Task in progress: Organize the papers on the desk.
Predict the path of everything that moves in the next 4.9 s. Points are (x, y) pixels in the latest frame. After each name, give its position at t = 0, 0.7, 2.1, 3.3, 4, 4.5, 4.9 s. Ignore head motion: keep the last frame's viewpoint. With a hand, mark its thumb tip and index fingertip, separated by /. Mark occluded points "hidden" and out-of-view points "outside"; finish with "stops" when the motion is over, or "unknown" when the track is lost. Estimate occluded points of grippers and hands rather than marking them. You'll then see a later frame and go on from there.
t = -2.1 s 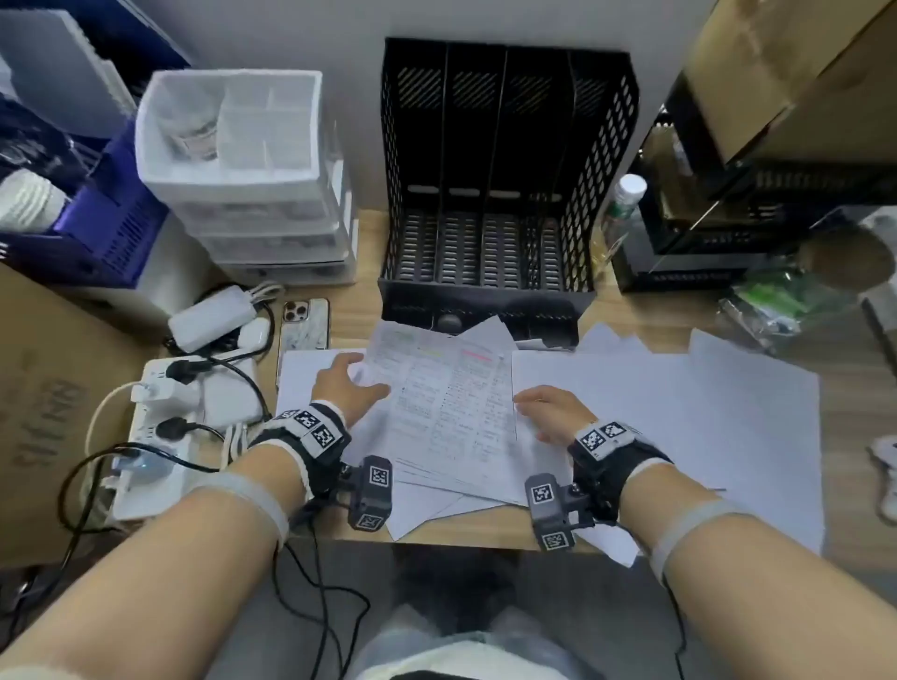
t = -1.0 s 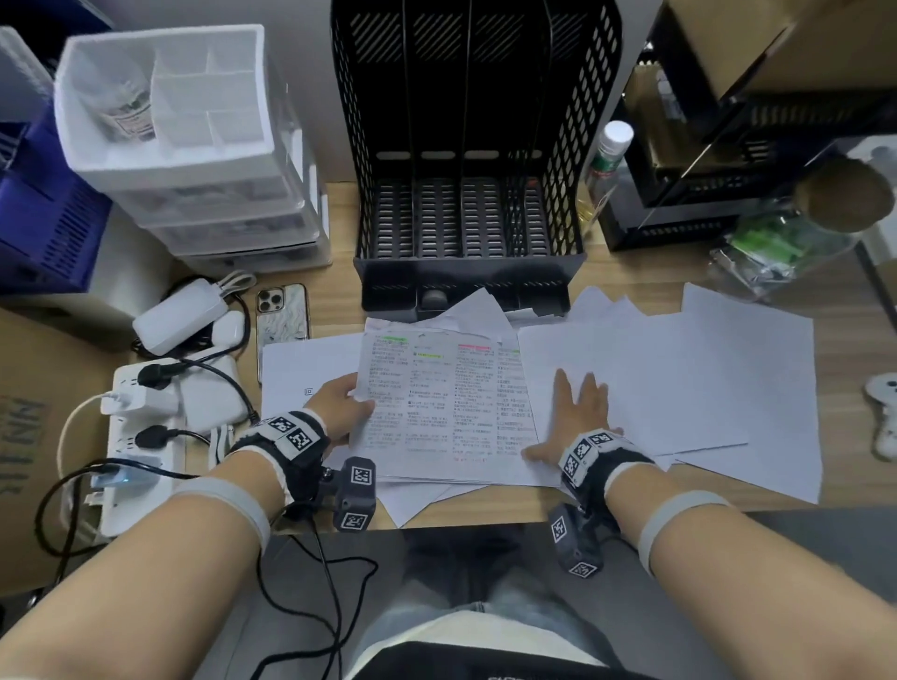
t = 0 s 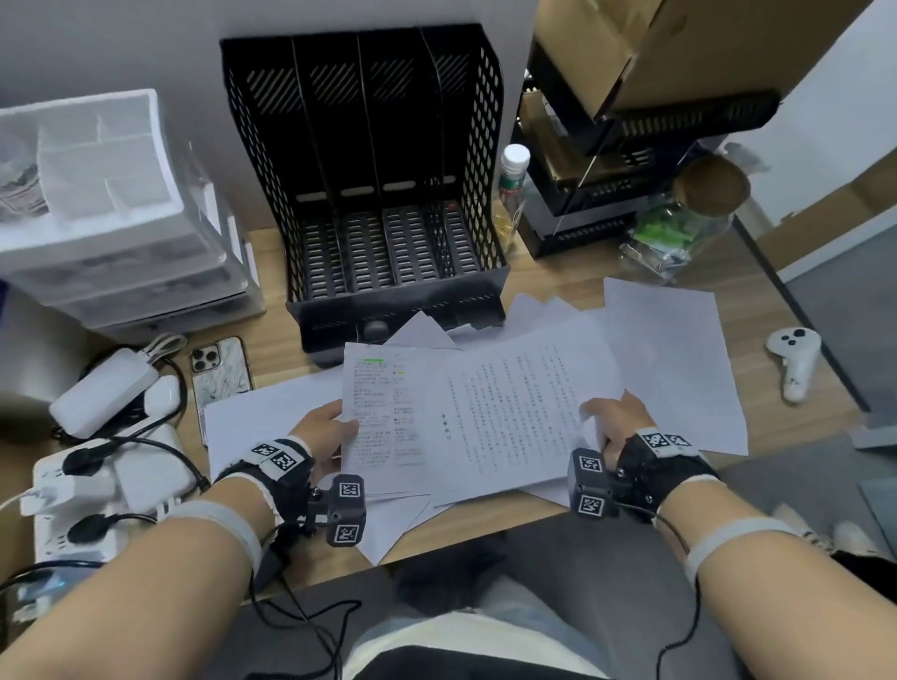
stack of highlighted notes: (392, 418) (332, 375) (496, 349) (563, 324) (502, 344) (400, 401) (326, 372)
printed sheets with small pictures: hidden hidden (387, 455) (405, 416) (292, 450) (171, 422) (171, 422)
mostly blank white sheet: (259, 421) (259, 421) (231, 422) (272, 355) stops
sheet with paragraphs of text: (521, 409) (594, 401) (594, 401) (594, 401) (594, 401) (594, 401) (570, 405)
left hand: (356, 427)/(369, 414) (235, 407)/(242, 385) (211, 489)/(121, 506) (370, 459)/(390, 456) (232, 529)/(219, 524) (305, 422)/(303, 409) (237, 416)/(235, 394)
right hand: (582, 413)/(584, 405) (420, 382)/(436, 356) (562, 405)/(559, 398) (617, 394)/(606, 390) (565, 397)/(560, 395) (480, 393)/(479, 399) (548, 477)/(570, 444)

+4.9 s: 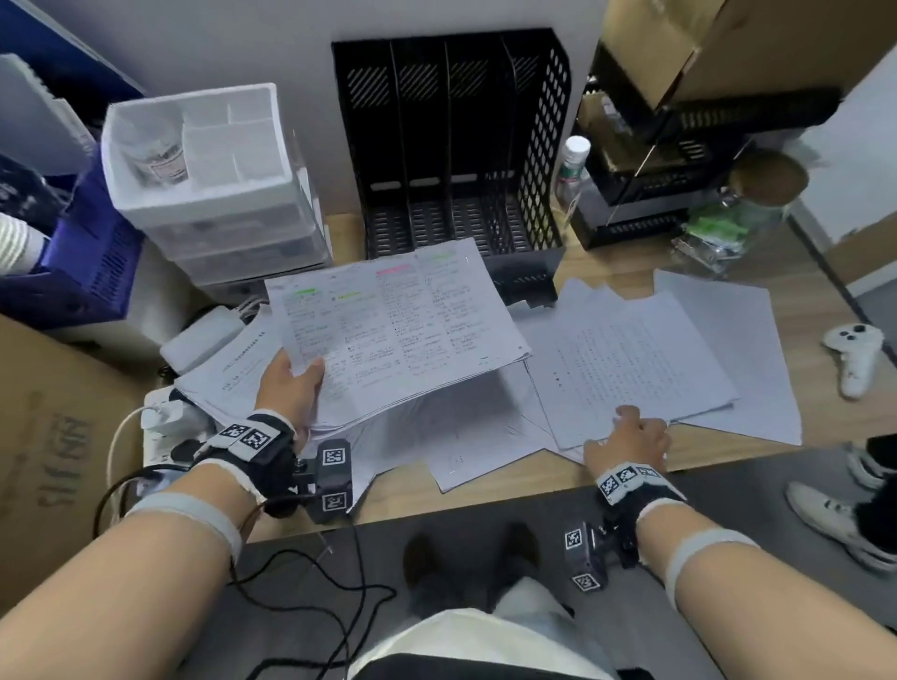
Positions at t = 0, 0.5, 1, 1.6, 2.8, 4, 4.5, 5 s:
stack of highlighted notes: (397, 329) (487, 312) (517, 320) (517, 277) (532, 241) (580, 377) (581, 378) (558, 397)
sheet with bold heading: (739, 348) (739, 348) (739, 348) (739, 348) hidden (745, 348) (773, 317) (627, 359)
sheet with paragraphs of text: (624, 367) (553, 421) hidden hidden hidden hidden hidden hidden
sheets with sparse title page: hidden hidden (586, 402) (587, 369) (706, 373) (513, 456) stops
left hand: (321, 359)/(320, 342) (421, 341)/(418, 329) (455, 347)/(448, 333) (449, 315)/(441, 304) (458, 289)/(452, 276) (514, 367)/(521, 358) (515, 362)/(515, 356) (527, 350)/(536, 361)
right hand: (596, 446)/(618, 417) (572, 465)/(554, 439) (656, 445)/(654, 432) (677, 344)/(671, 316) (691, 442)/(686, 443) (737, 411)/(809, 417) (812, 363)/(803, 343) (680, 449)/(648, 420)

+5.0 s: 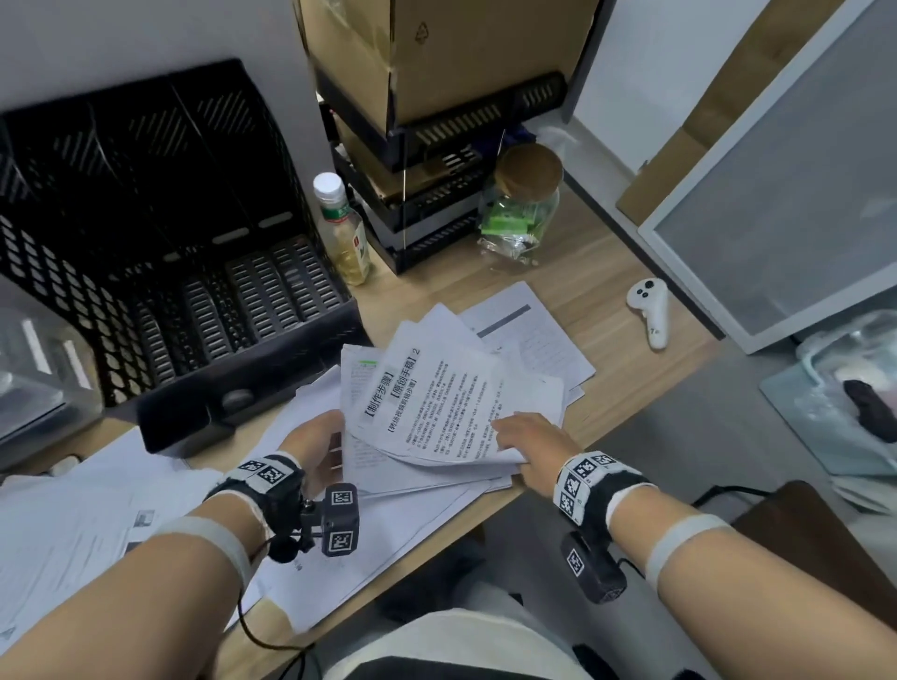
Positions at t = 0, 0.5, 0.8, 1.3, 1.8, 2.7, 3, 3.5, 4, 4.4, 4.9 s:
stack of highlighted notes: (399, 460) (417, 426) (342, 432) (267, 419) (344, 387) (360, 361) (381, 362) (403, 380) (399, 389) (405, 394) (404, 369)
sheet with bold heading: (448, 402) (461, 371) (467, 360) (463, 372) (410, 491) (387, 529) stops
table form sheets with dark stripe: (530, 334) (530, 334) (530, 334) (530, 334) (530, 334) (526, 364) (538, 365) (559, 364) (566, 311) (614, 245) (482, 349)
left hand: (351, 422)/(366, 428) (337, 422)/(350, 419) (237, 437)/(252, 432) (159, 479)/(171, 463) (258, 452)/(267, 433) (295, 430)/(306, 433) (317, 427)/(320, 416) (338, 424)/(343, 409) (337, 448)/(341, 430) (345, 413)/(327, 440) (358, 374)/(375, 364)
right hand: (527, 468)/(494, 447) (563, 420)/(527, 384) (544, 431)/(494, 393) (529, 431)/(490, 394) (525, 508)/(457, 492) (548, 390)/(560, 388) (556, 388)/(552, 371) (575, 393)/(571, 371) (629, 329)/(616, 311) (695, 305)/(696, 286) (588, 343)/(571, 344)

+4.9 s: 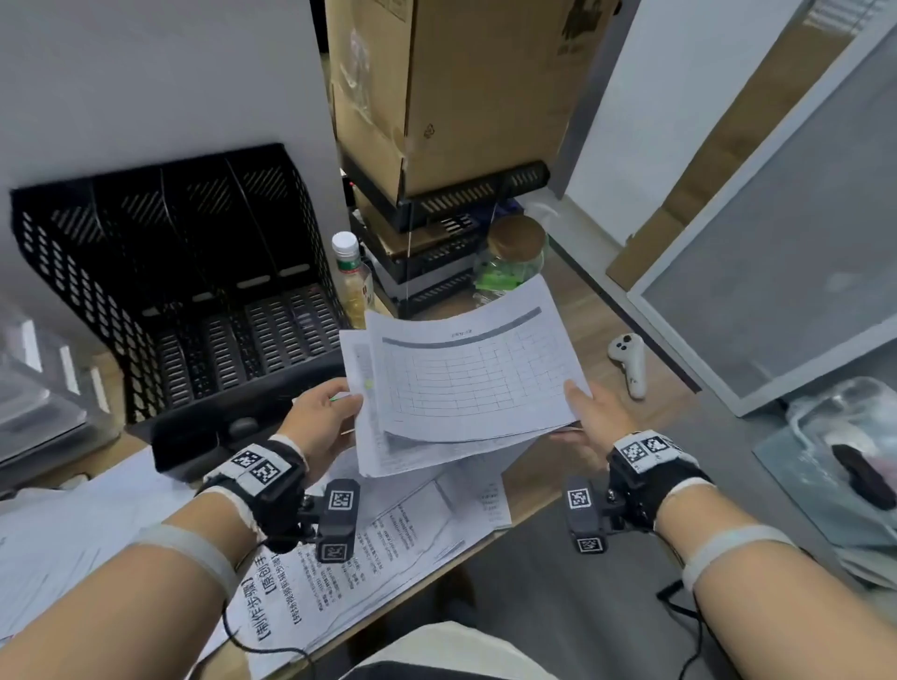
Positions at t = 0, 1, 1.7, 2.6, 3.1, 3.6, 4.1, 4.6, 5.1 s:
stack of highlighted notes: (401, 404) (404, 364) (402, 369) (404, 367) (404, 387) (403, 409) (402, 432) (399, 354) (398, 397)
table form sheets with dark stripe: (469, 379) (399, 430) (396, 445) (388, 452) (375, 469) (338, 436) (346, 401) hidden hidden
sheet of dense notes: hidden hidden (495, 483) (616, 352) (440, 397) (425, 418) (420, 424) (402, 358) (399, 402)
left hand: (359, 401)/(375, 394) (346, 448)/(336, 448) (327, 473)/(314, 504) (327, 464)/(323, 470) (363, 458)/(367, 450) (373, 475)/(370, 458) (361, 456)/(363, 465) (305, 350)/(325, 367) (333, 421)/(326, 399)
right hand: (565, 381)/(552, 384) (481, 427)/(472, 417) (487, 494)/(498, 485) (716, 404)/(710, 392) (455, 456)/(440, 459) (453, 479)/(449, 454) (445, 451)/(440, 433) (473, 357)/(472, 339) (471, 392)/(464, 371)

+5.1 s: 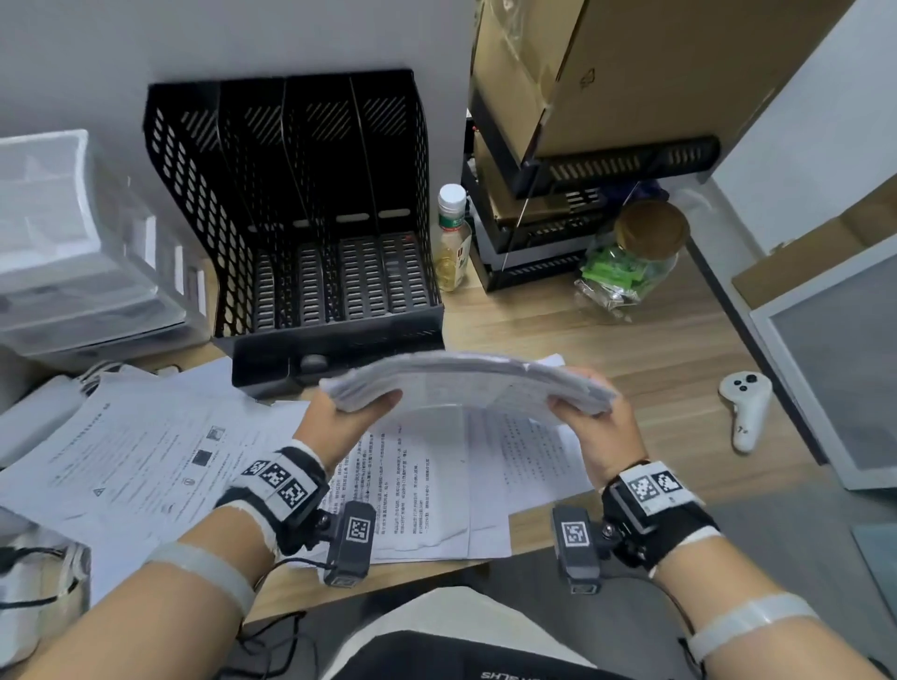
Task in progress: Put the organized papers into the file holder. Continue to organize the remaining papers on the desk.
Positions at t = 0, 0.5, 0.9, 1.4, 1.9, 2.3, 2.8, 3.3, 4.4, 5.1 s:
stack of highlighted notes: (469, 381) (474, 376) (396, 303) (263, 182) (172, 143) (189, 164) (208, 231) (225, 233) stops
sheet with bold heading: (399, 484) (399, 484) (399, 484) (399, 484) (399, 484) (399, 484) (399, 484) (390, 479) (262, 471) (234, 498)
sheet of dense notes: (469, 390) (474, 383) (397, 310) hidden hidden hidden hidden hidden hidden hidden
sheets with sparse title page: hidden hidden hidden hidden hidden hidden hidden (528, 426) (478, 440) (486, 454)
left hand: (398, 392)/(396, 366) (387, 382)/(388, 380) (348, 364)/(354, 367) (240, 365)/(242, 292) (241, 316)/(177, 238) (236, 296)/(214, 258) (200, 355)/(191, 363) (291, 488)/(273, 478) (157, 481)/(166, 472) (147, 496)/(157, 477)
right hand: (551, 401)/(550, 377) (555, 365)/(556, 369) (465, 236)/(438, 239) (133, 265)/(210, 262) (169, 193)/(153, 174) (179, 223)/(188, 200) (253, 324)/(246, 299) (474, 475)/(502, 449) (581, 456)/(575, 447) (586, 506)/(572, 483)

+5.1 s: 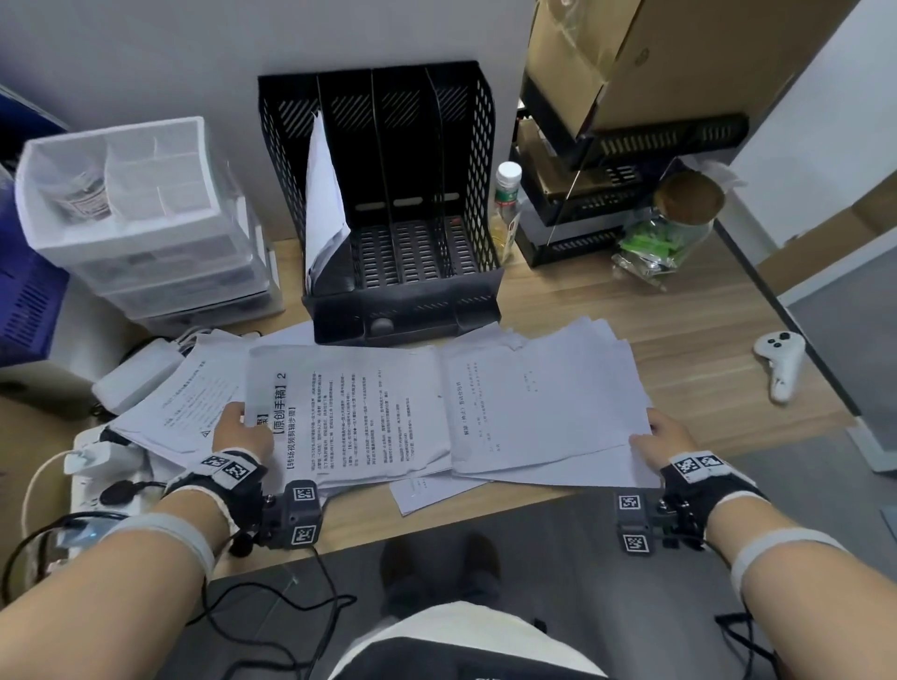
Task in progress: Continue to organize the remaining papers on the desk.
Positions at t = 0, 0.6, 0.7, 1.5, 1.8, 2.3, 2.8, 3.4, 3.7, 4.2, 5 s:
sheet with bold heading: (348, 416) (321, 423) (328, 396) stops
sheet with paragraphs of text: hidden hidden hidden (544, 415) (544, 415) (544, 415) (592, 369) (668, 359) stops
sheets with sparse title page: (544, 404) (547, 388) (545, 379) (499, 293) (498, 345) (538, 352) (389, 328) (317, 397) (321, 404) (337, 396) (423, 427)
faintly handwritten sheets: (432, 491) (432, 491) (432, 491) (432, 491) (432, 491) (432, 491) (478, 444) (518, 393) (513, 401) (517, 338) (337, 356)
left hand: (251, 434)/(255, 420) (277, 403)/(258, 392) (366, 385)/(356, 390) (399, 331)/(397, 302) (417, 355)/(412, 332) (450, 376)/(447, 371) (362, 374)/(357, 371) (305, 441)/(305, 452) (299, 447)/(298, 447) (298, 432)/(289, 429) (374, 414)/(372, 401)
right hand: (642, 443)/(626, 425) (639, 422)/(631, 407) (633, 422)/(624, 405) (583, 329)/(582, 309) (560, 359)/(564, 335) (612, 357)/(606, 353) (483, 433)/(461, 411) (539, 449)/(528, 390) (517, 514)/(492, 428) (560, 378)/(553, 373) (365, 406)/(351, 386)

